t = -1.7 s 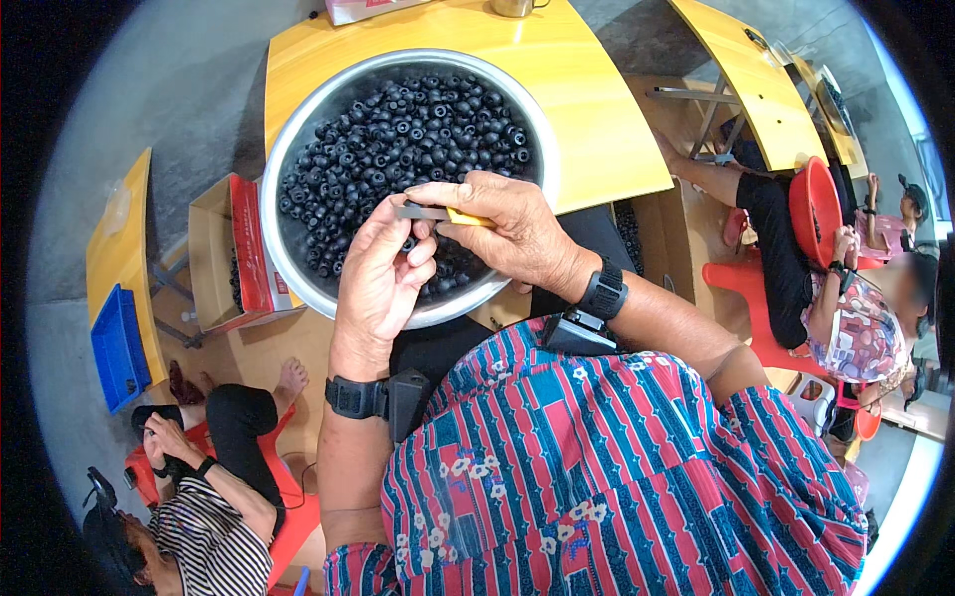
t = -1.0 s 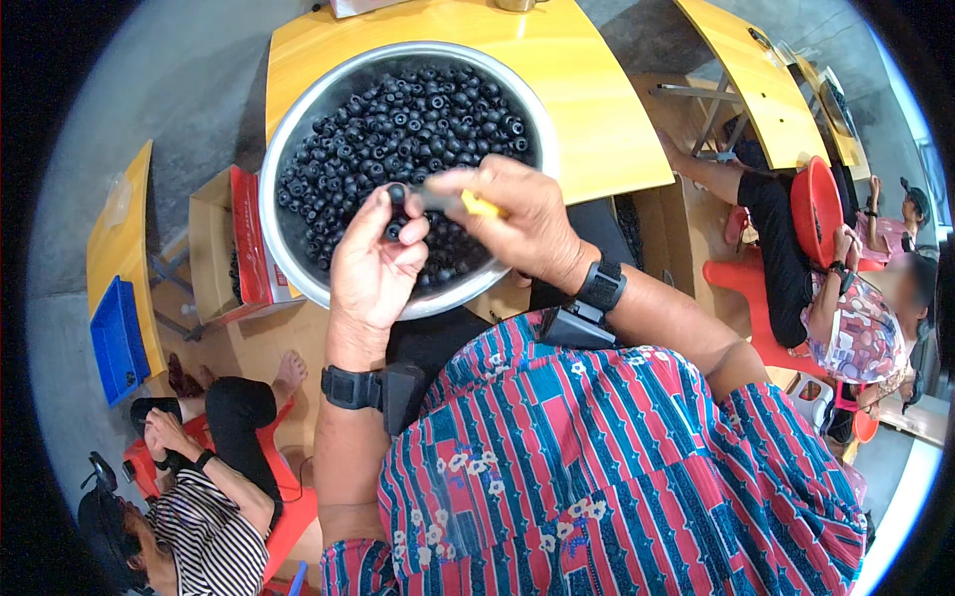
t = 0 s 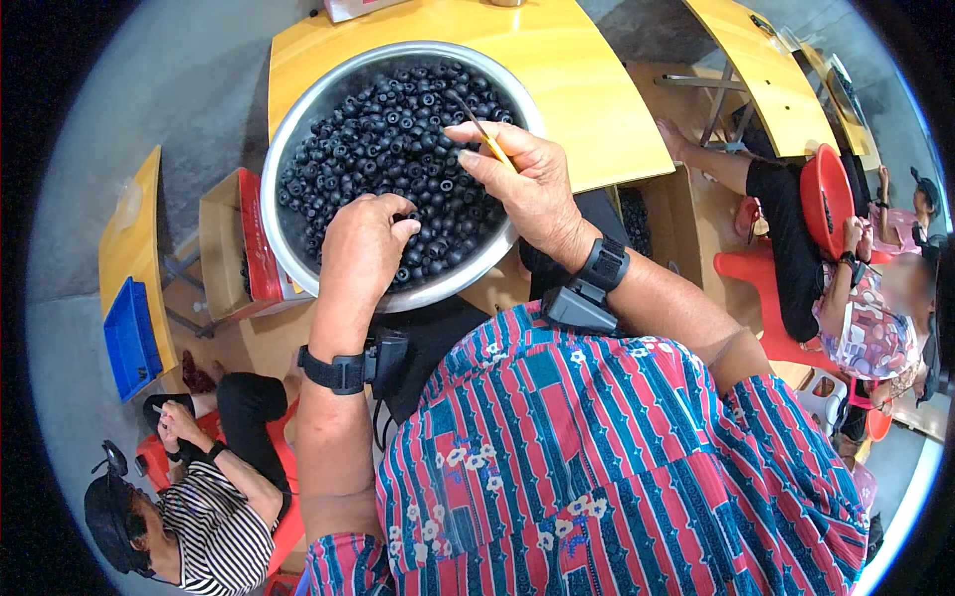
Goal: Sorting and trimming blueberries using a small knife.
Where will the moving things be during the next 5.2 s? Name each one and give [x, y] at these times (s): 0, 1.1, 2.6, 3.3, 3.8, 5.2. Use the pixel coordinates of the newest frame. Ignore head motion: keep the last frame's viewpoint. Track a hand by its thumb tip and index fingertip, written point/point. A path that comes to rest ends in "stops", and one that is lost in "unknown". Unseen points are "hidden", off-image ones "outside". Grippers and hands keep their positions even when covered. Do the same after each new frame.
small yellow-handled knife: [486, 139] [454, 187] [444, 208] [467, 180] [447, 223] [491, 143]
dark round berry: hidden [435, 197] [414, 203] [418, 201] [412, 199] hidden
left hand: [408, 225]/[405, 209] [412, 191]/[436, 193] [398, 208]/[415, 196] [404, 200]/[422, 195] [397, 195]/[417, 189] [414, 234]/[415, 220]
right hand: [463, 164]/[452, 139] [442, 211]/[434, 190] [440, 222]/[452, 208] [448, 212]/[436, 167] [453, 228]/[417, 184] [465, 161]/[457, 150]

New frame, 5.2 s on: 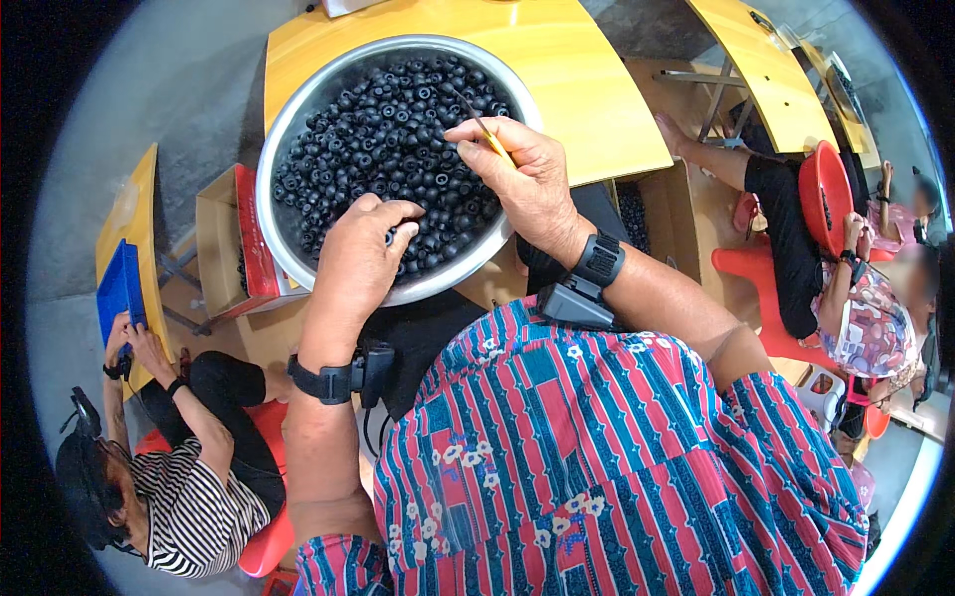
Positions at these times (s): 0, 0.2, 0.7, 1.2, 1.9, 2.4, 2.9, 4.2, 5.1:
small yellow-handled knife: [488, 136] [481, 135] [481, 137] [452, 176] [466, 158] [458, 168] [446, 191] [452, 162] [441, 215]
dark round berry: hidden hidden [418, 211] [434, 190] [438, 182] [436, 191] [418, 187] [419, 193] [408, 181]
left hand: [410, 228]/[411, 214] [415, 233]/[416, 213] [413, 218]/[413, 202] [414, 188]/[425, 185] [423, 186]/[432, 176] [421, 188]/[439, 178] [402, 191]/[420, 186] [409, 193]/[427, 192] [392, 182]/[415, 180]
right hand: [462, 154]/[453, 143] [457, 156]/[448, 146] [459, 156]/[451, 146] [438, 204]/[426, 178] [446, 192]/[437, 167] [443, 204]/[435, 172] [443, 204]/[461, 195] [449, 175]/[467, 175] [444, 224]/[418, 175]

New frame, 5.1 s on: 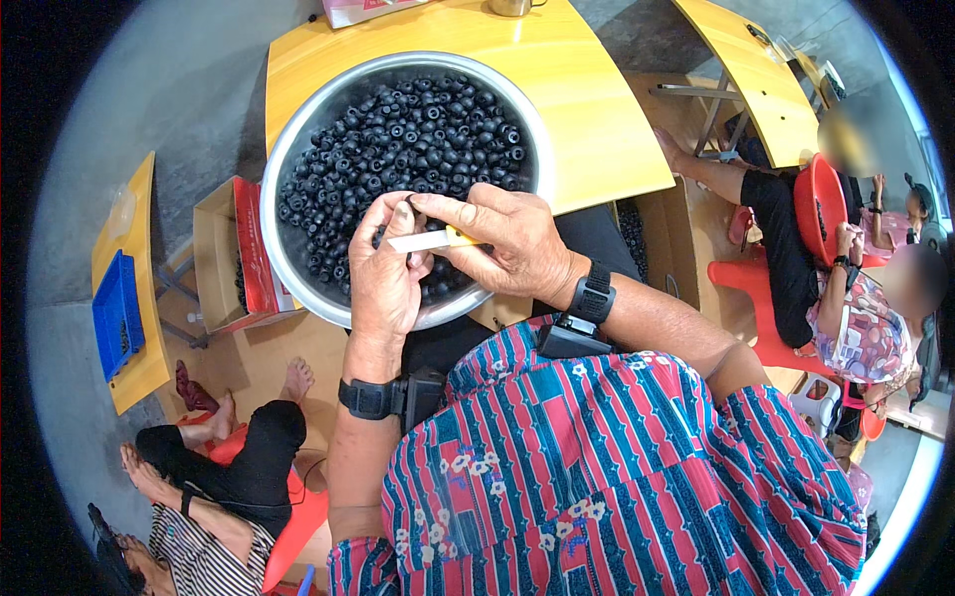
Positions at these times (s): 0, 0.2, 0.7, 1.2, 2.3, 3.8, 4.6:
small yellow-handled knife: [446, 237] [446, 242] [564, 151] [807, 207] [478, 137] [450, 194] [440, 223]
dark round berry: [413, 203] [412, 202] [471, 212] [623, 227] hidden hidden hidden
dark round berry: hidden hidden hidden hidden hidden [424, 211] [405, 211]
left hand: [398, 203]/[420, 201] [397, 203]/[419, 203] [462, 203]/[480, 211] [627, 195]/[629, 209] [408, 226]/[409, 201] [406, 208]/[416, 195] [387, 214]/[410, 208]
right hand: [448, 246]/[424, 198] [450, 248]/[425, 202] [550, 164]/[553, 126] [790, 192]/[783, 174] [467, 157]/[454, 154] [433, 229]/[423, 199] [431, 237]/[449, 225]

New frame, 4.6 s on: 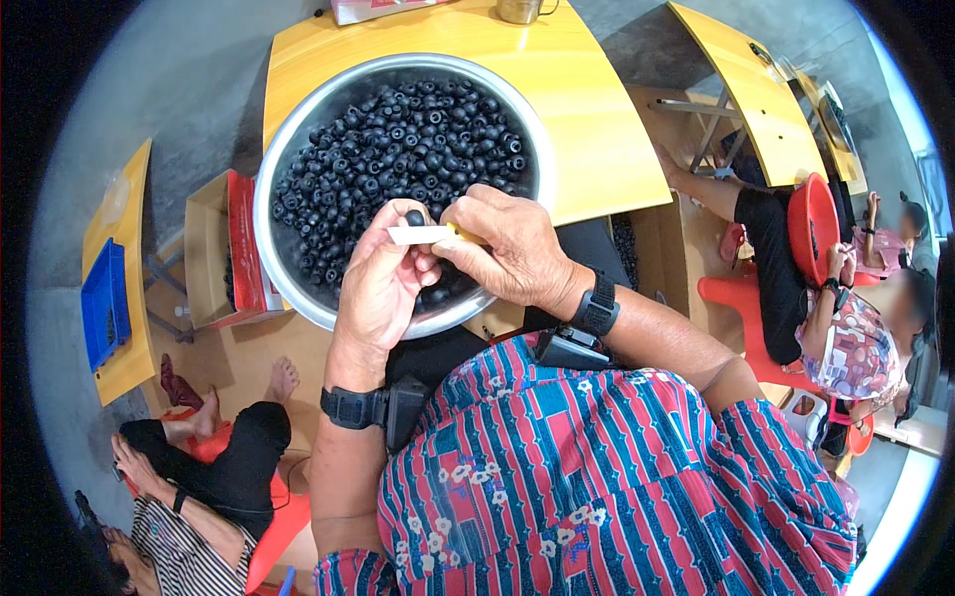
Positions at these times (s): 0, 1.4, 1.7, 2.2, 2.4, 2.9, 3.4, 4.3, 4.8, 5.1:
small yellow-handled knife: [449, 232] [456, 196] [470, 206] [450, 244] [449, 239] [509, 164] [506, 163] [465, 196] [460, 205] [459, 204]
dark round berry: [415, 219] [414, 222] [412, 216] [408, 212] [408, 210] [381, 236] [392, 238] [412, 241] [422, 252] [414, 249]
left hand: [398, 220]/[419, 216] [403, 224]/[421, 220] [400, 215]/[418, 210] [397, 215]/[417, 204] [399, 213]/[419, 203] [357, 204]/[387, 194] [411, 232]/[405, 202] [404, 214]/[421, 205] [416, 219]/[441, 209] [402, 216]/[427, 213]
right hand: [441, 246]/[459, 236] [449, 215]/[465, 212] [451, 232]/[434, 182] [449, 251]/[415, 207] [449, 248]/[419, 207] [473, 198]/[468, 155] [473, 196]/[469, 154] [451, 227]/[444, 199] [446, 234]/[439, 204] [451, 223]/[459, 212]

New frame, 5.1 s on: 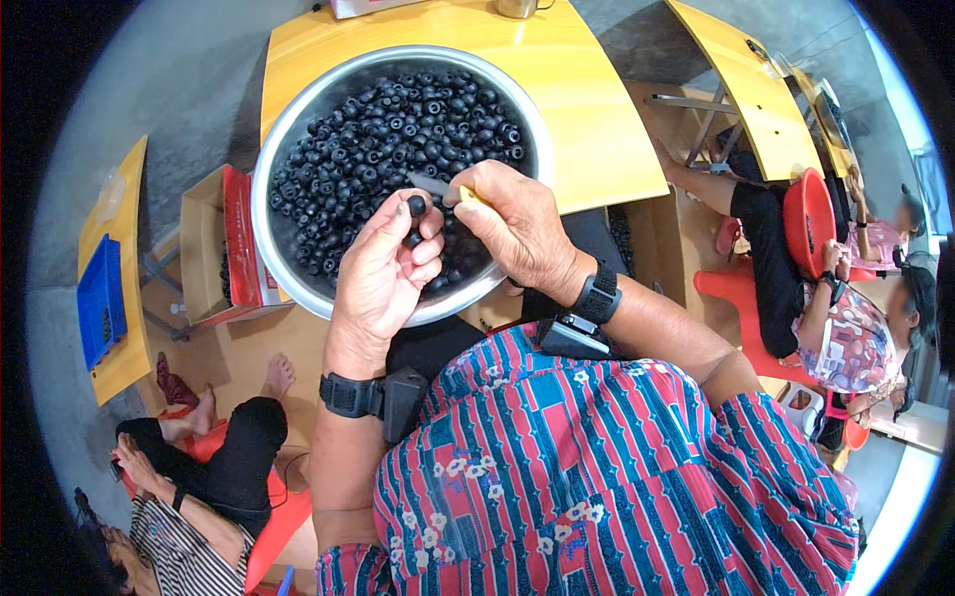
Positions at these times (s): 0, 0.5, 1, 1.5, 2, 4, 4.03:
small yellow-handled knife: [460, 192] [443, 219] [444, 216] [464, 184] [441, 231] [478, 170] [478, 169]
left hand: [401, 205]/[426, 202] [394, 209]/[419, 201] [394, 211]/[421, 202] [398, 207]/[421, 201] [389, 202]/[415, 198] [414, 233]/[418, 213] [416, 229]/[419, 210]
right hand: [451, 211]/[459, 201] [434, 235]/[458, 222] [436, 230]/[459, 222] [446, 208]/[452, 189] [434, 251]/[415, 195] [462, 193]/[460, 150] [461, 193]/[459, 151]

